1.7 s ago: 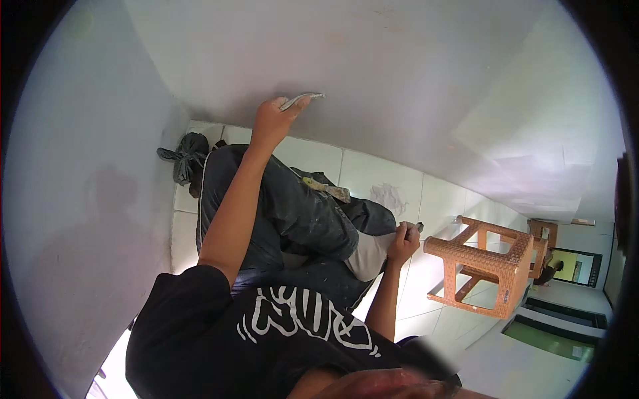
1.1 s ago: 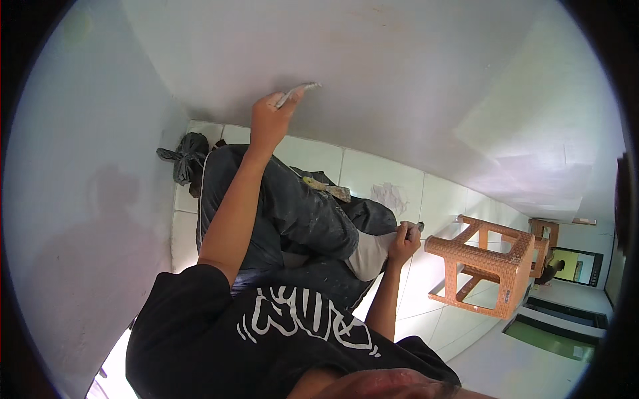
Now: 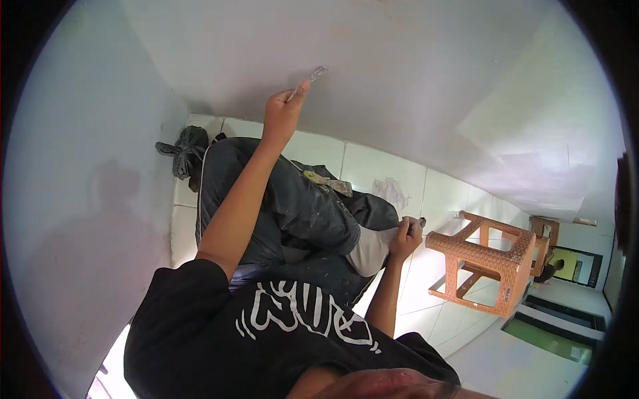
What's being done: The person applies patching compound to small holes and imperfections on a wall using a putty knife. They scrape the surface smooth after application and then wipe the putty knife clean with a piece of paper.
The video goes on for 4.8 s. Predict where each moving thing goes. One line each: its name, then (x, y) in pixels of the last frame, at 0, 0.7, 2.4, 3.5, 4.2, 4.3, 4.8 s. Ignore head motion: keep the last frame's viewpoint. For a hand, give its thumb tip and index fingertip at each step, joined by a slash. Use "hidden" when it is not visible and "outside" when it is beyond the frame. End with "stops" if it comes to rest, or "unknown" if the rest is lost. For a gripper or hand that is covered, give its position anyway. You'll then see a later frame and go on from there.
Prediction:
folded piece of sandpaper: (308, 81) (312, 75) (322, 126) (315, 141) (314, 133) (310, 129) (314, 138)
rusty putty knife: (329, 182) (329, 182) (329, 182) (306, 174) (389, 178) (385, 168) (475, 179)
left hand: (307, 83)/(290, 112) (308, 89)/(307, 107) (318, 114)/(309, 124) (318, 141)/(302, 152) (310, 132)/(298, 145) (308, 131)/(297, 144) (310, 137)/(296, 151)
right hand: (406, 219)/(403, 221) (407, 219)/(404, 222) (406, 218)/(403, 220) (315, 176)/(320, 168) (373, 173)/(370, 153) (365, 178)/(361, 154) (428, 161)/(449, 136)

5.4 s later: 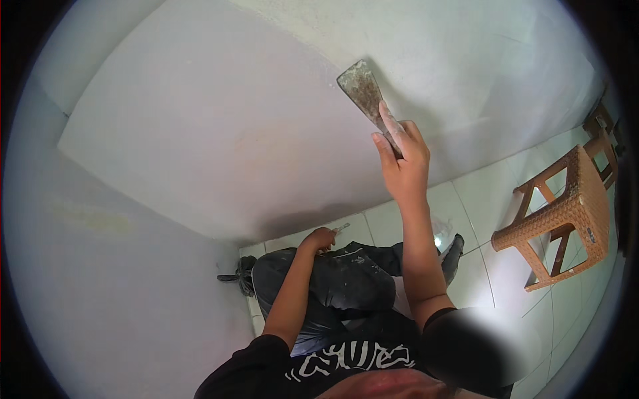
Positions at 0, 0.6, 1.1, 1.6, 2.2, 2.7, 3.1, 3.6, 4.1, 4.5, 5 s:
rusty putty knife: (373, 108) (345, 120) (343, 122) (345, 122) (348, 124) (351, 124) (345, 121) (339, 122) (334, 129) stops
right hand: (375, 136)/(380, 105) (350, 141)/(354, 113) (348, 144)/(350, 110) (352, 141)/(357, 108) (349, 140)/(364, 107) (354, 142)/(356, 130) (348, 147)/(346, 134) (347, 140)/(347, 153) (342, 145)/(338, 165) (339, 148)/(336, 170) (342, 147)/(341, 170)

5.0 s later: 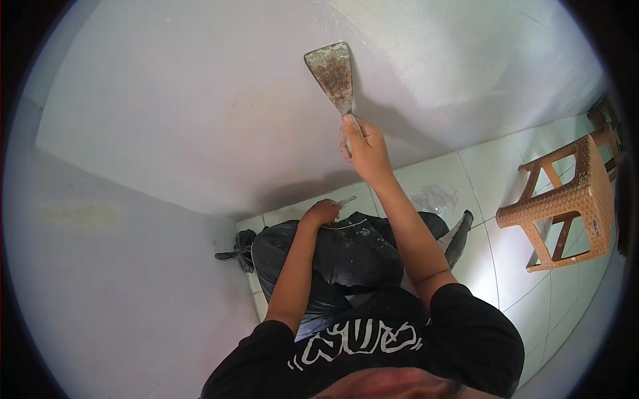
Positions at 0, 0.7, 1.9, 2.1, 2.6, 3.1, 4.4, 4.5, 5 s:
rusty putty knife: (339, 95) (393, 71) (360, 90) (355, 91) (357, 90) (358, 90) (387, 77) (381, 77) (381, 78)
right hand: (349, 114)/(347, 140) (403, 93)/(416, 125) (373, 107)/(382, 132) (368, 109)/(378, 136) (369, 110)/(385, 138) (370, 110)/(385, 137) (393, 94)/(392, 118) (390, 94)/(391, 120) (385, 93)/(393, 120)

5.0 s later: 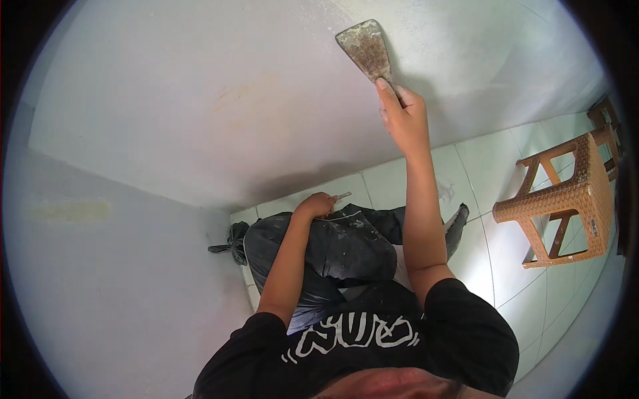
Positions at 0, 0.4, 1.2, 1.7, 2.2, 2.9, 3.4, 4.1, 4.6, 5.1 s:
folded piece of sandpaper: (340, 197) (341, 197) (342, 199) (342, 199) (342, 197) (341, 198) (342, 196) (340, 197) (341, 189) (336, 166)
rusty putty knife: (374, 67) (373, 66) (378, 56) (398, 62) (339, 75) (332, 83) (336, 82) (387, 51) (483, 70) (395, 165)
left hand: (338, 196)/(330, 212) (338, 196)/(330, 212) (339, 198)/(329, 214) (338, 198)/(330, 214) (339, 197)/(330, 211) (339, 197)/(329, 212) (339, 196)/(329, 211) (337, 197)/(329, 212) (336, 194)/(336, 203) (331, 177)/(337, 179)
right hand: (379, 82)/(387, 110) (377, 84)/(385, 111) (372, 80)/(376, 115) (393, 77)/(391, 90) (348, 93)/(343, 111) (337, 101)/(327, 121) (341, 99)/(330, 122) (387, 77)/(369, 99) (486, 88)/(452, 84) (400, 178)/(397, 183)

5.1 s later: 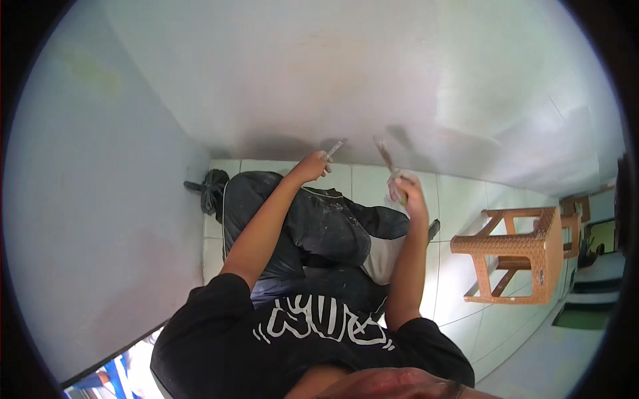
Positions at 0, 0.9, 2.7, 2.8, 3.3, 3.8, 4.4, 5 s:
folded piece of sandpaper: (333, 150) (342, 165) (346, 162) (346, 162) (401, 126) (386, 61) (431, 47) (473, 19)
rusty putty knife: (390, 168) (339, 189) (346, 194) stops
left hand: (326, 158)/(329, 163) (335, 171)/(334, 163) (343, 162)/(337, 166) (341, 162)/(334, 165) (342, 166)/(336, 165) (335, 172)/(327, 172) (333, 172)/(326, 173) (330, 179)/(321, 180)
right hand: (396, 178)/(390, 182) (348, 198)/(355, 195) (356, 166)/(353, 167) (354, 167)/(352, 167) (400, 137)/(392, 147) (390, 75)/(394, 91) (438, 59)/(448, 69) (466, 36)/(475, 51)

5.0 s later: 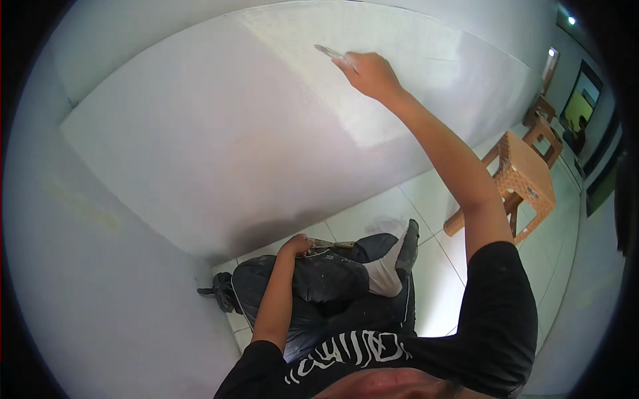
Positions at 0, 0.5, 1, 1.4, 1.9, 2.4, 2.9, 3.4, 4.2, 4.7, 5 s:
folded piece of sandpaper: (332, 54) (315, 99) (317, 99) (328, 163) (347, 222) (335, 220) (329, 221) (329, 223) (322, 193) (309, 139) (309, 123)
left hand: (314, 239)/(309, 244) (317, 239)/(311, 248) (321, 240)/(315, 251) (317, 238)/(312, 246) (301, 213)/(311, 207) (252, 228)/(268, 222) (265, 349)/(305, 396) (301, 310)/(334, 347) (303, 338)/(336, 365) (296, 332)/(328, 357) (298, 323)/(329, 347)
right hand: (335, 71)/(349, 76) (326, 99)/(341, 100) (327, 103)/(343, 103) (329, 172)/(342, 173) (344, 220)/(353, 226) (337, 218)/(345, 226) (332, 220)/(340, 228) (330, 222)/(338, 228) (328, 195)/(335, 201) (319, 138)/(332, 148) (319, 125)/(333, 133)

